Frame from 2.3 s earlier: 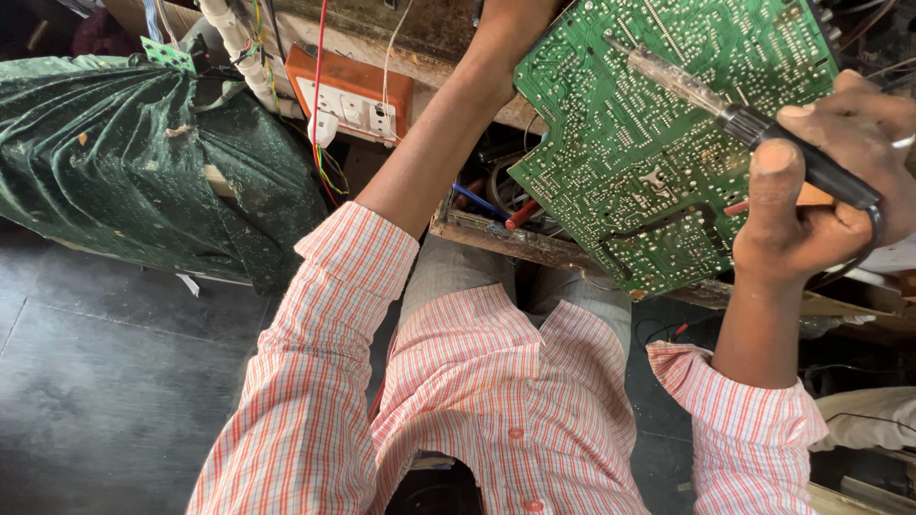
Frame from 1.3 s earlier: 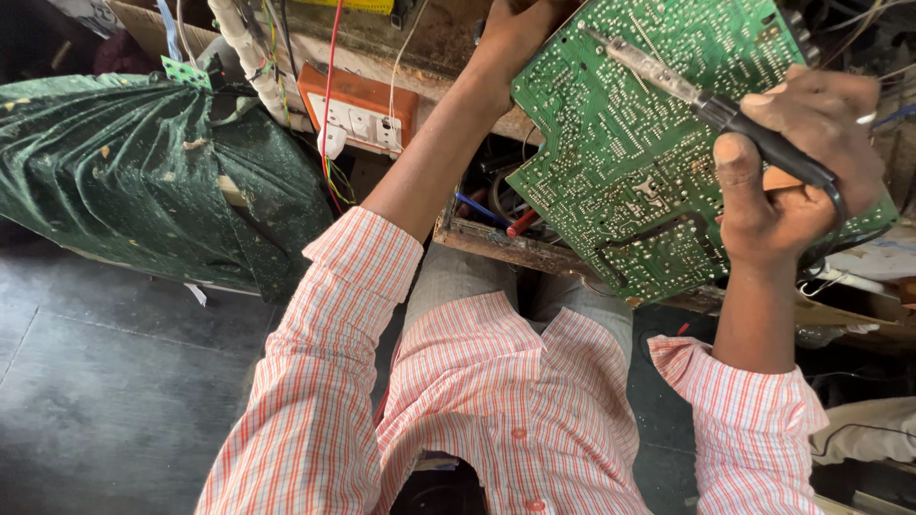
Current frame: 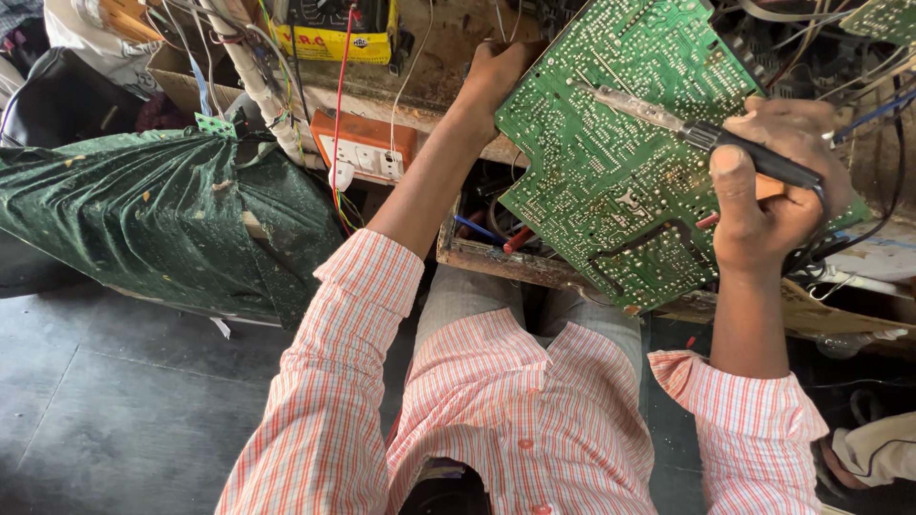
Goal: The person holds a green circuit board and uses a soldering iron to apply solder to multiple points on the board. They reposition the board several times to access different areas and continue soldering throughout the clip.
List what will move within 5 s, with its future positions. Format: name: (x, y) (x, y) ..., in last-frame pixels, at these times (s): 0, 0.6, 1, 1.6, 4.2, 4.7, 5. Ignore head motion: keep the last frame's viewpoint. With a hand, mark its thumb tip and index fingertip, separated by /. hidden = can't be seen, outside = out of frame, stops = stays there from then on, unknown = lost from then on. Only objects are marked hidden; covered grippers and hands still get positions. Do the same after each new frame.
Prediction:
black-handled soldering iron: (700, 136) (684, 144) (684, 146) (661, 171) (641, 214) (687, 165) (683, 167)
left hand: (520, 51)/(514, 47) (523, 52)/(521, 49) (523, 50)/(524, 46) (554, 40)/(564, 45) unknown
right hand: (721, 152)/(734, 128) (693, 166)/(712, 141) (695, 166)/(714, 143) (679, 186)/(692, 160) (655, 243)/(673, 221) (714, 189)/(728, 171) (703, 195)/(726, 171)

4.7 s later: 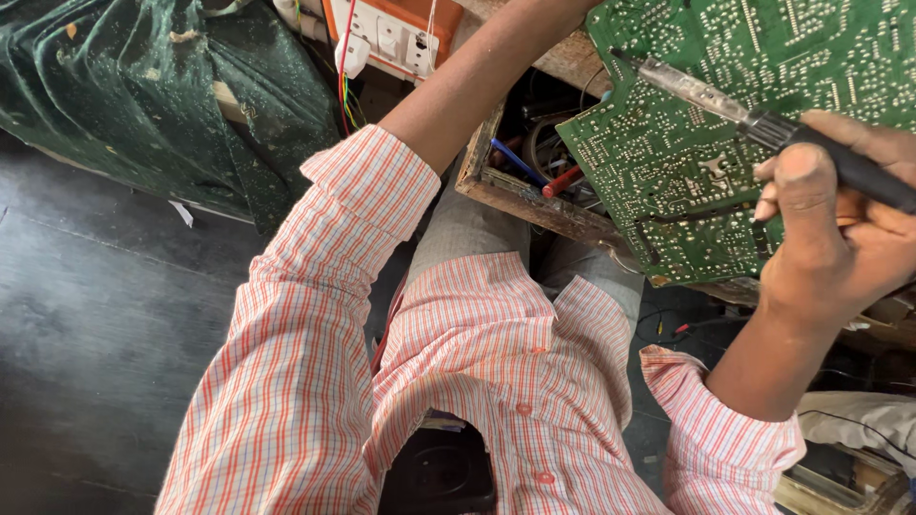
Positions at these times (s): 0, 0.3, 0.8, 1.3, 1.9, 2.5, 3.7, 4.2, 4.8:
green circuit board: hidden hidden (767, 94) (647, 99) (678, 99) (680, 104) (690, 97) stops
black-handled soldering iron: (769, 130) (767, 133) (728, 149) (617, 144) (639, 166) (639, 163) (667, 138) (662, 147) (662, 148)
right hand: (794, 166)/(812, 147) (782, 173)/(813, 148) (736, 175)/(766, 148) (608, 161)/(645, 133) (626, 185)/(664, 161) (630, 185)/(663, 162) (676, 166)/(692, 138) (668, 173)/(686, 146) (672, 171)/(685, 147)

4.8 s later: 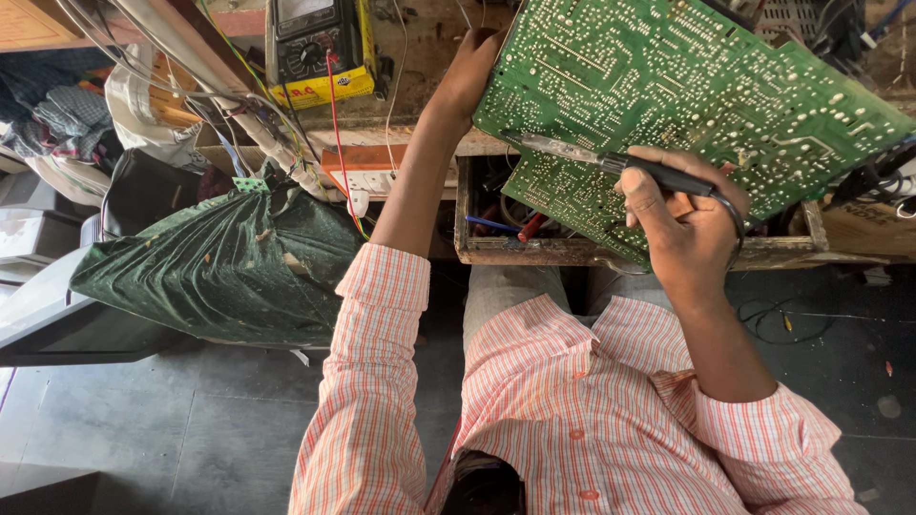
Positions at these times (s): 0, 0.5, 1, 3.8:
black-handled soldering iron: (614, 162) (607, 174) (609, 176) (641, 130)
left hand: (504, 33)/(506, 21) (500, 32)/(493, 23) (498, 33)/(478, 17) unknown
right hand: (631, 176)/(636, 153) (619, 193)/(630, 168) (621, 195)/(630, 167) (648, 154)/(667, 121)

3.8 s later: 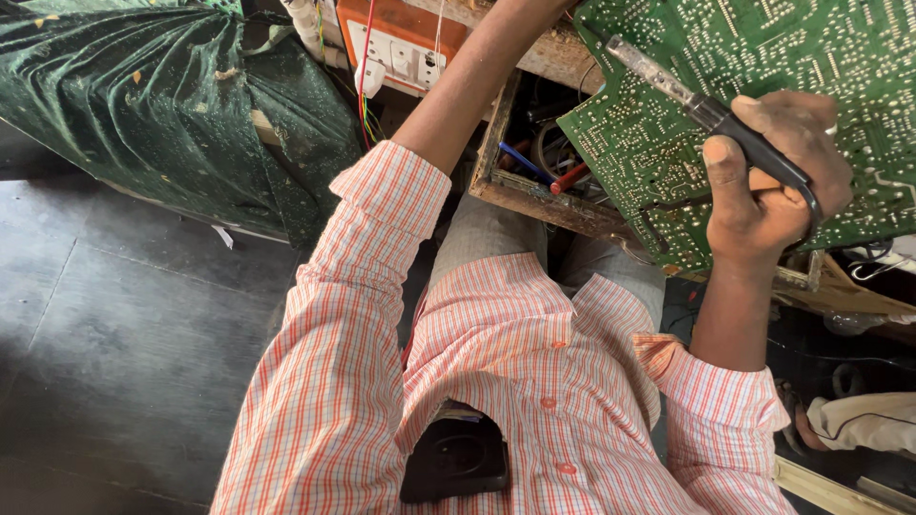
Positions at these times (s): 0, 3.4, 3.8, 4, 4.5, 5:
green circuit board: hidden hidden (796, 79) (815, 83) (814, 84) (800, 87)
black-handled soldering iron: (708, 113) (738, 79) (756, 106) (748, 126) (765, 110) (707, 141)
right hand: (706, 143)/(737, 114) (746, 123)/(775, 86) (768, 138)/(797, 103) (755, 154)/(792, 120) (780, 146)/(818, 104) (742, 157)/(729, 163)

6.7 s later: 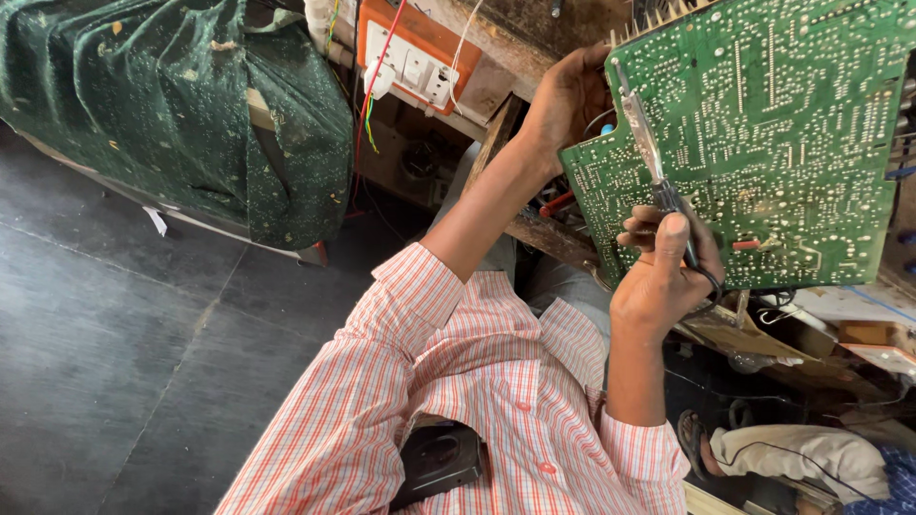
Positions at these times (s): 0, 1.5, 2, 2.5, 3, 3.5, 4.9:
green circuit board: (744, 152) (748, 152) (739, 151) (734, 154) (713, 158) (709, 166) (704, 168)
black-handled soldering iron: (666, 196) (679, 195) (673, 199) (667, 202) (615, 210) (608, 214) (622, 210)
left hand: (592, 54)/(633, 61) (602, 47)/(642, 49) (594, 49)/(629, 58) (593, 46)/(627, 68) (567, 62)/(603, 57) (561, 66)/(589, 69) (550, 63)/(578, 79)
right hand: (679, 220)/(672, 203) (685, 221)/(687, 193) (669, 223)/(696, 205) (662, 226)/(690, 211) (603, 227)/(637, 212) (592, 229)/(625, 214) (609, 231)/(645, 217)

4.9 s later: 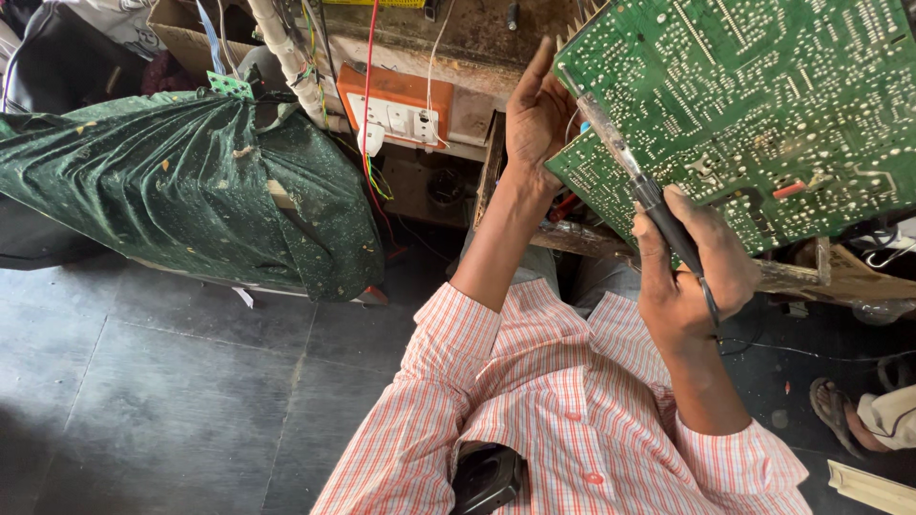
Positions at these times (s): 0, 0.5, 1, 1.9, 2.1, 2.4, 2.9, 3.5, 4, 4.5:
black-handled soldering iron: (647, 190) (650, 192) (655, 188) (665, 187) (666, 186) (687, 192) (688, 201) (682, 205) (705, 186) (732, 162)
left hand: (542, 59)/(575, 65) (559, 55)/(584, 37) (565, 64)/(580, 27) (556, 48)/(577, 39) (553, 52)/(579, 34) (558, 50)/(586, 28) (555, 57)/(578, 47) (542, 58)/(578, 45) (559, 64)/(585, 54) (548, 47)/(593, 41)
right hand: (639, 216)/(674, 192) (641, 217)/(682, 211) (645, 217)/(685, 211) (655, 215)/(696, 207) (654, 213)/(701, 203) (679, 222)/(727, 210) (684, 232)/(727, 217) (680, 231)/(716, 219) (709, 224)/(743, 208) (744, 199)/(789, 178)

